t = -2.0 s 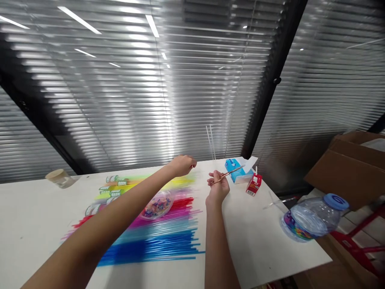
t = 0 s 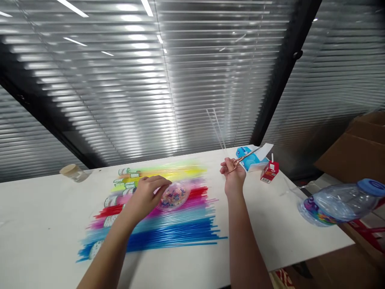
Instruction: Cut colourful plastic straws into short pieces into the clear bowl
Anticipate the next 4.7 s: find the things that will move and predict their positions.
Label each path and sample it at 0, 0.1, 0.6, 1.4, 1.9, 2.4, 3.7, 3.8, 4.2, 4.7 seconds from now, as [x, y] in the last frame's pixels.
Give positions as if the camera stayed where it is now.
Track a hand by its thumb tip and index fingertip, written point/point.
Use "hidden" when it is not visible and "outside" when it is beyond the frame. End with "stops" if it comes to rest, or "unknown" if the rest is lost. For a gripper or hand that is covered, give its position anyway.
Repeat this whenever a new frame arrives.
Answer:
rose-gold scissors: [239, 161] [231, 159] [192, 178] [179, 191] [175, 183] [163, 194] [161, 201] stops
bunch of clear plastic straws: [218, 134] [204, 137] [161, 168] [148, 190] [139, 190] [144, 192] [147, 191] stops
left hand: [169, 185]/[173, 186] [166, 190]/[173, 192] [162, 192]/[169, 189] [148, 188]/[142, 209] [127, 180]/[133, 198] [135, 185]/[139, 203] [142, 185]/[139, 205] [142, 185]/[139, 205] [143, 185]/[138, 204] [147, 187]/[140, 205]
right hand: [226, 158]/[227, 162] [215, 160]/[217, 165] [181, 183]/[184, 187] [168, 201]/[175, 205] [170, 192]/[169, 207] [157, 198]/[160, 219] [151, 206]/[158, 226] [153, 205]/[159, 227] [159, 205]/[152, 229] [158, 202]/[156, 225]

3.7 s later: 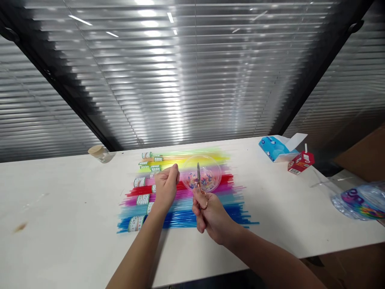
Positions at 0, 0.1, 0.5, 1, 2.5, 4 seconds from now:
left hand: [176, 165]/[174, 184] [176, 165]/[174, 184] [176, 165]/[173, 183] [182, 167]/[175, 185] [181, 166]/[177, 183] [186, 168]/[180, 185]

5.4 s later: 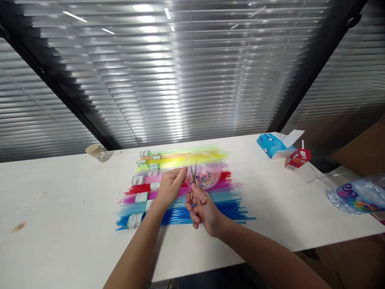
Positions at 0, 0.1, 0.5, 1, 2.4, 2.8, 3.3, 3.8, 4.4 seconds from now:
rose-gold scissors: [194, 181] [194, 181] [194, 180] [194, 181] [197, 179] [200, 180] [203, 177] [193, 181] [195, 179]
bunch of clear plastic straws: [187, 171] [187, 171] [187, 171] [185, 171] [185, 178] [183, 180] [178, 173] [180, 170] [183, 170]
left hand: [187, 167]/[178, 183] [187, 167]/[178, 183] [186, 167]/[179, 183] [184, 165]/[180, 183] [193, 177]/[178, 194] [192, 181]/[175, 203] [177, 163]/[168, 182] [176, 162]/[175, 180] [181, 163]/[178, 183]
right hand: [191, 181]/[189, 201] [191, 181]/[189, 201] [188, 182]/[190, 201] [187, 183]/[189, 202] [189, 185]/[189, 202] [186, 190]/[189, 206] [194, 183]/[191, 199] [185, 188]/[186, 202] [188, 184]/[190, 203]

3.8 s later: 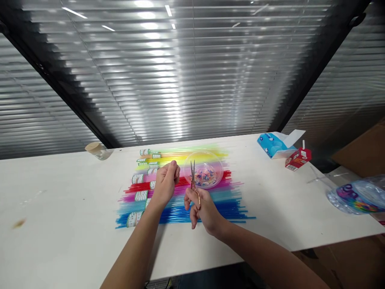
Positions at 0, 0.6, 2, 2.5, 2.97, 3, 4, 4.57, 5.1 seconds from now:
bunch of clear plastic straws: [180, 169] [183, 169] [184, 169] [188, 170] stops
left hand: [176, 161]/[175, 179] [181, 162]/[178, 181] [181, 162]/[178, 179] [187, 165]/[182, 183] [187, 165]/[182, 182] [187, 165]/[182, 182] [190, 167]/[184, 185] stops

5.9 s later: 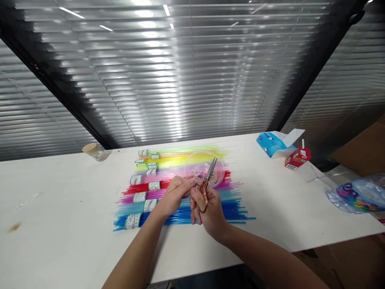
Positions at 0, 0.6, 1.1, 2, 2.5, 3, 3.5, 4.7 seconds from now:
rose-gold scissors: [206, 181] [205, 176] [195, 179] [195, 182] stops
bunch of clear plastic straws: [192, 183] [181, 172] [185, 172] [187, 173] [188, 173] [186, 172] [189, 172] [190, 173]
left hand: [196, 181]/[192, 207] [174, 162]/[171, 182] [180, 165]/[179, 186] [184, 164]/[181, 184] [185, 165]/[181, 184] [184, 164]/[181, 183] [188, 166]/[183, 185] [190, 168]/[185, 187]

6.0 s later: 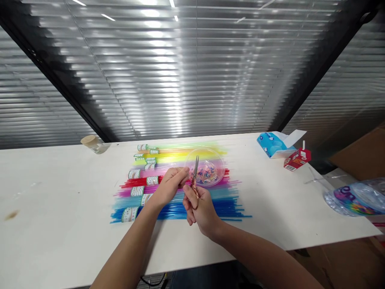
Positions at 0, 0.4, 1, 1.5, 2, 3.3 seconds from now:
rose-gold scissors: [194, 177] [203, 178] [205, 179] [196, 178] [193, 179] [190, 181]
bunch of clear plastic straws: [188, 173] [191, 181] [186, 183] [183, 171] [187, 172] [187, 170]
left hand: [192, 168]/[180, 185] [197, 176]/[181, 199] [188, 174]/[171, 185] [178, 162]/[172, 178] [187, 167]/[180, 183] [186, 163]/[180, 179]

